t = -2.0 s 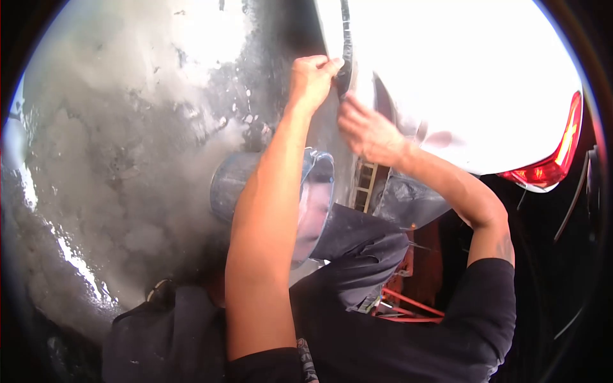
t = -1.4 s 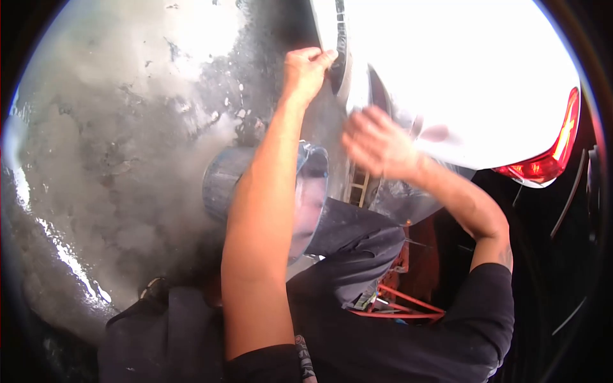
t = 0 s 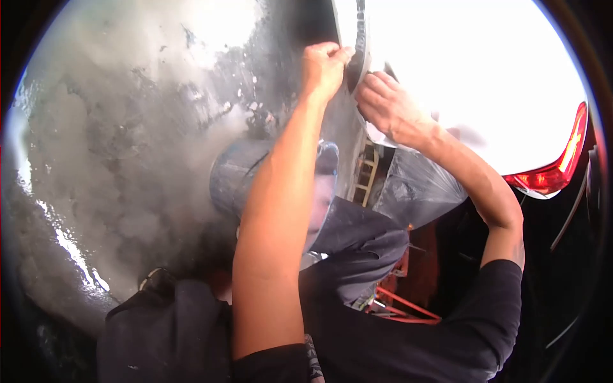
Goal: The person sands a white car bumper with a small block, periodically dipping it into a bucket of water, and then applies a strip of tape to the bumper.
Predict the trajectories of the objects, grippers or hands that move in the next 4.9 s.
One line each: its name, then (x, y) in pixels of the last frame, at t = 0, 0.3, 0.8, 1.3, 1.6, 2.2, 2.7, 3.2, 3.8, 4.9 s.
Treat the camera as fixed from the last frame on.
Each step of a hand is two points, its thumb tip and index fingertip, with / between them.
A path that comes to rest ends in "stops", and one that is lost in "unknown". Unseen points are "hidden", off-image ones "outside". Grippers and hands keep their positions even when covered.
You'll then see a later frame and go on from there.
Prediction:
small black and yellow sanding block with sandpaper: hidden hidden hidden hidden hidden hidden hidden hidden (327, 173) outside
left hand: (350, 48)/(347, 59) (349, 49)/(346, 58) (351, 49)/(348, 58) (350, 47)/(347, 56) (351, 45)/(348, 54) (350, 49)/(347, 54) (401, 98)/(377, 61) (387, 94)/(353, 69) (373, 52)/(356, 23) outside
right hand: (370, 116)/(363, 106) (376, 101)/(369, 88) (374, 106)/(363, 93) (371, 108)/(365, 97) (369, 117)/(361, 107) (377, 89)/(364, 72) (396, 171)/(389, 154) (340, 193)/(331, 183) (326, 175)/(322, 161) outside

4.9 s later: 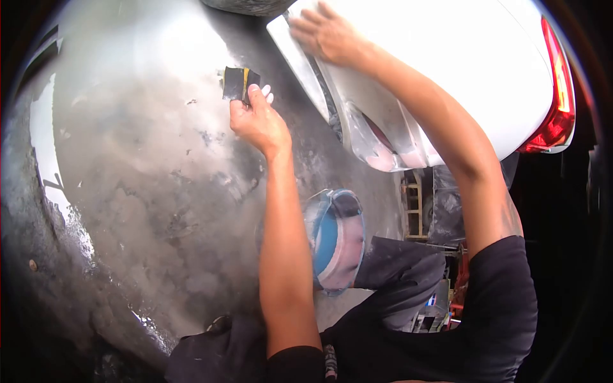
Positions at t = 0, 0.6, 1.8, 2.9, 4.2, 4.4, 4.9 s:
small black and yellow sanding block with sandpaper: (240, 83) (307, 61) (329, 38) (368, 84) (354, 151) (368, 177) (349, 154)
left hand: (250, 84)/(257, 88) (318, 77)/(307, 61) (327, 54)/(322, 32) (378, 97)/(360, 76) (356, 153)/(348, 143) (370, 182)/(363, 171) (363, 145)/(352, 140)
right hand: (304, 47)/(294, 28) (345, 192)/(341, 176) (340, 188)/(333, 183) (345, 184)/(340, 181) (355, 193)/(352, 176) (373, 176)/(361, 165) (391, 164)/(391, 146)

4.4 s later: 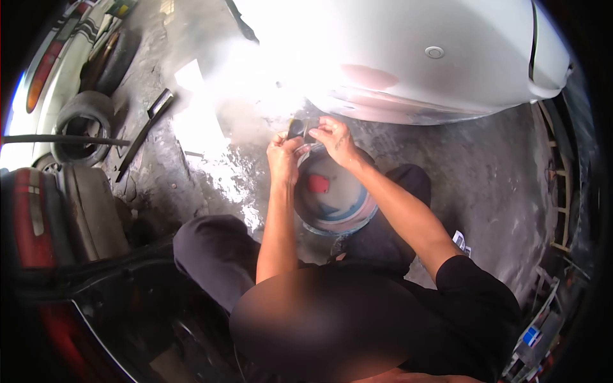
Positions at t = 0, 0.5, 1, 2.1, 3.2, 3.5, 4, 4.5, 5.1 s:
small black and yellow sanding block with sandpaper: (301, 129) (288, 116) (284, 88) (289, 87) (292, 85) (283, 87) (284, 87) (275, 94) (297, 95)
left hand: (299, 133)/(293, 126) (295, 107)/(294, 105) (292, 79)/(292, 80) (294, 81)/(295, 85) (298, 79)/(298, 82) (289, 75)/(290, 79) (282, 80)/(283, 83) (279, 80)/(279, 84) (301, 86)/(295, 88)
right hand: (311, 128)/(310, 120) (320, 115)/(311, 100) (336, 120)/(323, 112) (338, 120)/(325, 111) (343, 150)/(339, 134) stops

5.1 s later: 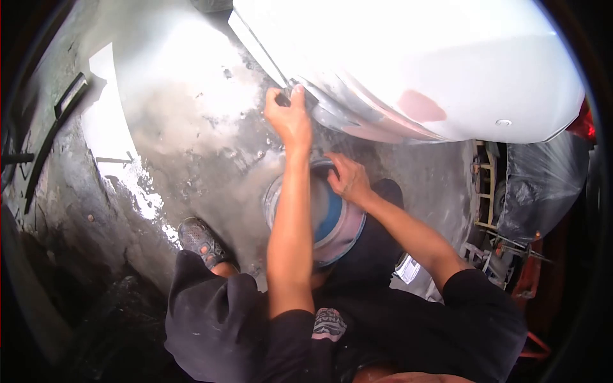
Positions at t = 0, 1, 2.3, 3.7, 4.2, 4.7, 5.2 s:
small black and yellow sanding block with sandpaper: (286, 97) (316, 81) (303, 67) (327, 100) (313, 78) (304, 70) (292, 60)
left hand: (296, 85)/(284, 86) (313, 96)/(306, 72) (325, 83)/(305, 67) (344, 101)/(351, 115) (336, 87)/(308, 69) (320, 79)/(297, 61) (303, 67)/(288, 51)

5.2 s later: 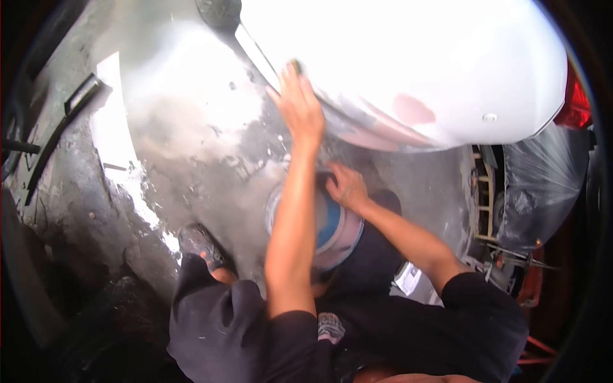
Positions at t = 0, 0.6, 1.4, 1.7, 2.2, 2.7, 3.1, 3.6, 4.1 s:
small black and yellow sanding block with sandpaper: (294, 70) (316, 84) (305, 57) (298, 52) (332, 95) (323, 88) (321, 89) (328, 92) (314, 87)
left hand: (304, 75)/(290, 62) (334, 87)/(310, 72) (321, 66)/(306, 47) (312, 68)/(300, 51) (342, 104)/(325, 80) (338, 99)/(316, 79) (339, 98)/(317, 81) (342, 100)/(321, 82) (329, 97)/(306, 84)
right hand: (330, 177)/(327, 160) (328, 180)/(327, 163) (329, 177)/(327, 161) (329, 178)/(326, 163) (331, 176)/(328, 160) (328, 173)/(329, 161) (327, 183)/(330, 173) (333, 177)/(332, 164) (330, 181)/(332, 167)

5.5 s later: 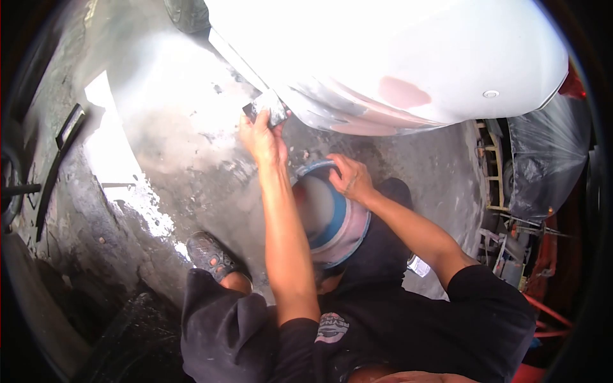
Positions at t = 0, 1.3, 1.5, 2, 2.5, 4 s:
small black and yellow sanding block with sandpaper: (265, 109) (265, 104) (275, 112) (250, 90) (266, 102) (243, 78)
left hand: (265, 103)/(254, 93) (274, 90)/(268, 89) (284, 97)/(277, 96) (264, 79)/(253, 75) (276, 89)/(267, 86) (257, 66)/(252, 67)

